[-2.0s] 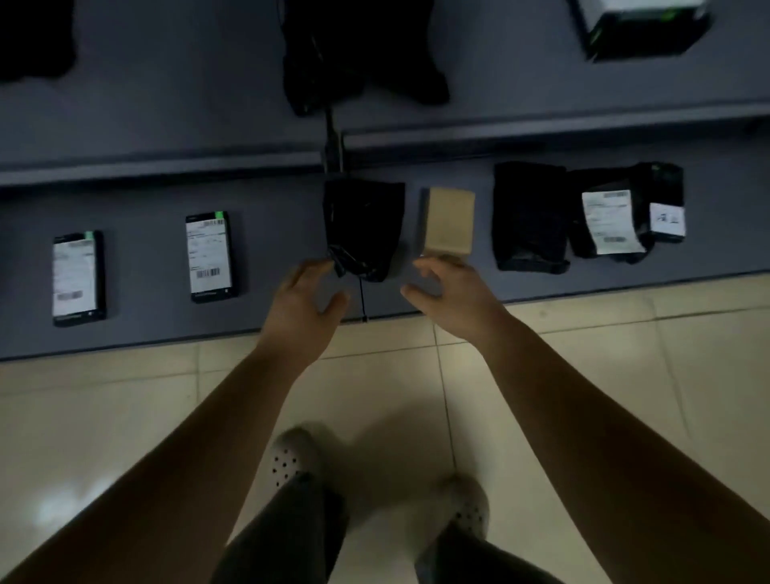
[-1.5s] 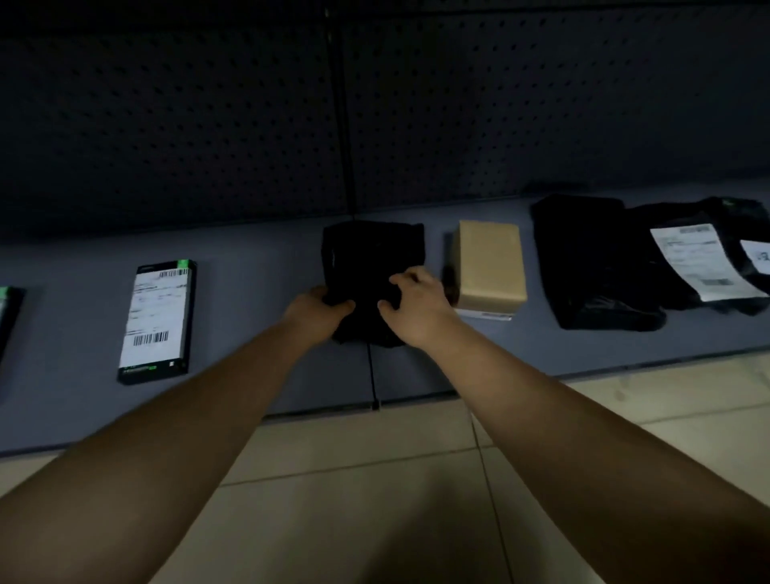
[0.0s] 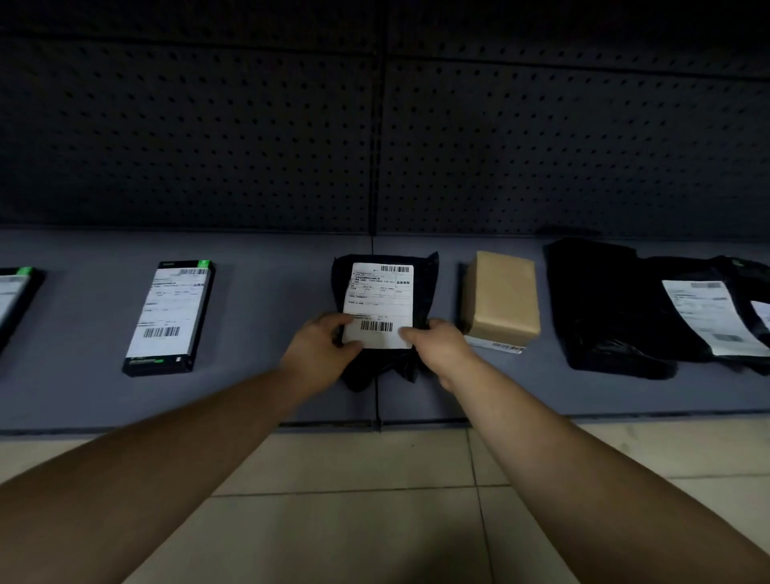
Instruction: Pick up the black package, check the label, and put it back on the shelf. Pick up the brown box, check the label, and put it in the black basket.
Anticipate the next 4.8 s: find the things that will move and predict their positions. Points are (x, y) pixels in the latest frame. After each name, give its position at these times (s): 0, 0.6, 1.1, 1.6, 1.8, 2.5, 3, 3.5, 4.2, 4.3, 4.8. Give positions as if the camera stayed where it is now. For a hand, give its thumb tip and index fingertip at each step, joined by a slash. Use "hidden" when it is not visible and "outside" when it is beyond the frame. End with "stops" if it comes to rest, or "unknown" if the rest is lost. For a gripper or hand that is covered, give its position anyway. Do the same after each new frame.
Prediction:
crumpled black package with white label: (384, 314) (394, 266) (393, 267) (344, 307) (350, 310) (347, 299) stops
brown cardboard box: (502, 300) (502, 300) (502, 300) (502, 300) (502, 300) (490, 296) (484, 311) (487, 321) (480, 316) (490, 318) (502, 285)
left hand: (358, 342)/(352, 314) (331, 311)/(318, 273) (323, 320)/(313, 278) (295, 330)/(284, 291) (317, 328)/(306, 288) (488, 344)/(483, 296) (487, 341)/(476, 300) (486, 313)/(480, 278) (474, 304)/(448, 303) (473, 312)/(456, 314) (466, 310)/(469, 294)
right hand: (399, 332)/(403, 330) (410, 316)/(411, 286) (409, 317)/(409, 287) (356, 328)/(361, 316) (368, 324)/(379, 316) (520, 309)/(511, 316) (523, 320)/(509, 322) (513, 348)/(513, 319) (514, 333)/(508, 348) (515, 327)/(506, 333) (524, 319)/(515, 318)

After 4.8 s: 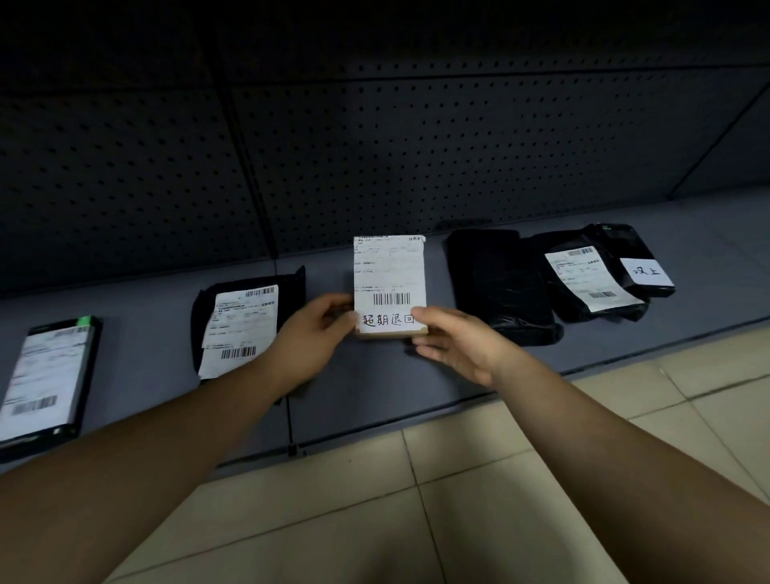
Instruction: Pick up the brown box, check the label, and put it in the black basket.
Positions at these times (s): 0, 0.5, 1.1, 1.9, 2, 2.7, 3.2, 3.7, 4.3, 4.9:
left hand: (355, 316)/(357, 300) (351, 336)/(345, 294) unknown

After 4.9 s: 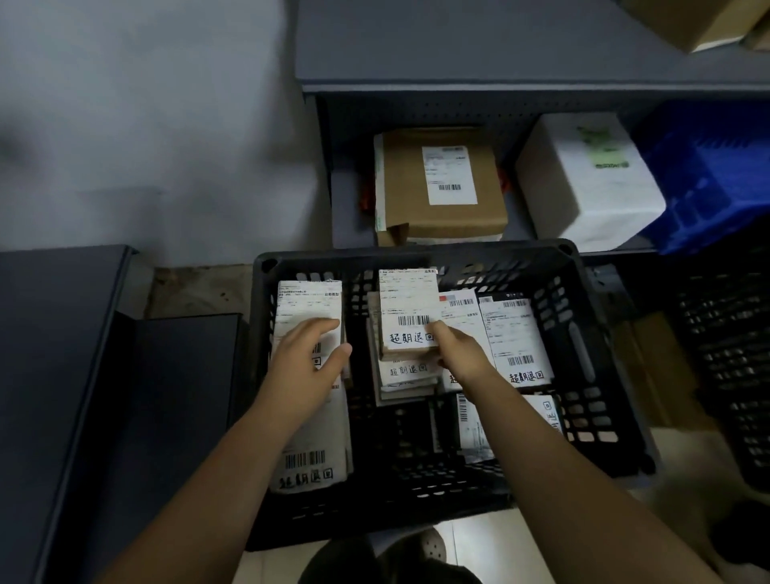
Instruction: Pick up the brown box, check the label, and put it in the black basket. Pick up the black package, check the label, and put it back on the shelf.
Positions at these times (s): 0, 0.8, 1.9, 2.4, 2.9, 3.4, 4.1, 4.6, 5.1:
brown cardboard box: (409, 313) outside hidden hidden hidden hidden hidden hidden hidden
right hand: (429, 322)/(420, 340) outside unknown

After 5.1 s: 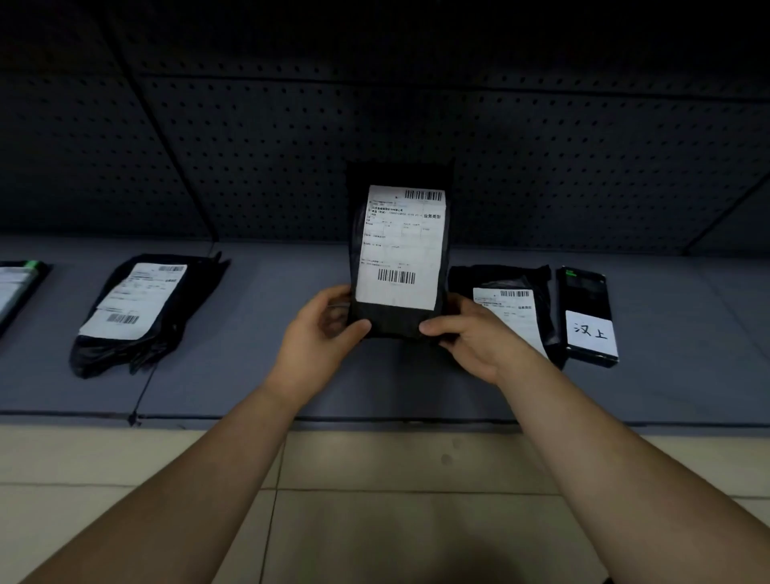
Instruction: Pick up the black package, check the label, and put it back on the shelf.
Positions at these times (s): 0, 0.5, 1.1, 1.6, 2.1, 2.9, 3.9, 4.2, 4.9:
long black package with white label: (401, 250) (408, 247) (388, 265) (360, 300) stops
flat black package with white label: (508, 307) (508, 307) (508, 307) (508, 307) (503, 319) (513, 280) (515, 250) (521, 263) (531, 265)
left hand: (365, 322)/(356, 289) (345, 304)/(333, 273) (351, 312)/(336, 283) (342, 312)/(335, 285) (489, 333)/(468, 303) (472, 318)/(469, 295) (506, 331)/(501, 286) (480, 289)/(464, 265) (502, 294)/(491, 252)
right hand: (420, 334)/(418, 299) (431, 341)/(432, 294) (416, 341)/(409, 311) (378, 329)/(384, 322) (534, 335)/(549, 321) (531, 325)/(539, 306) (500, 276)/(496, 275) (545, 292)/(513, 285) (548, 301)/(536, 280)

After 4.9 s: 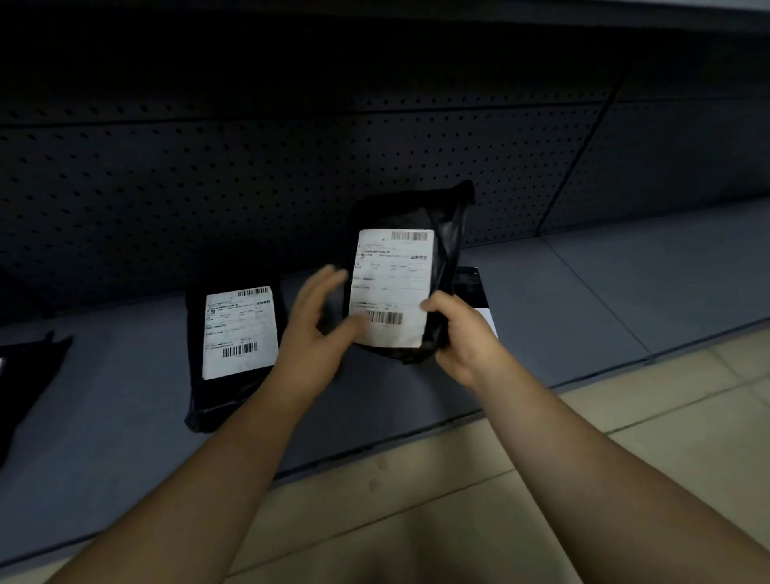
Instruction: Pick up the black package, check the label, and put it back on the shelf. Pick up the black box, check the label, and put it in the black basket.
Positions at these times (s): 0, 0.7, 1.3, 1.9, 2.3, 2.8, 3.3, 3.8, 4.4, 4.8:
flat black package with white label: (401, 276) (395, 312) (382, 329) stops
slim black box with white labels: (474, 299) (474, 299) (474, 299) (474, 299) (470, 304) (495, 298) (502, 309) (500, 265) (509, 301) (489, 265)
left hand: (367, 315)/(351, 274) (355, 330)/(342, 318) (383, 347)/(370, 318) (506, 328)/(475, 303) (475, 349)/(462, 326) (499, 350)/(483, 316) (497, 341)/(486, 323) (493, 290)/(480, 256) (493, 292)/(498, 277) (478, 281)/(472, 268)
right hand: (419, 308)/(405, 290) (416, 330)/(416, 330) (432, 332)/(447, 319) (577, 346)/(571, 326) (490, 326)/(485, 308) (510, 301)/(500, 316) (526, 325)/(518, 327) (533, 288)/(532, 267) (549, 274)/(548, 236) (521, 293)/(512, 296)

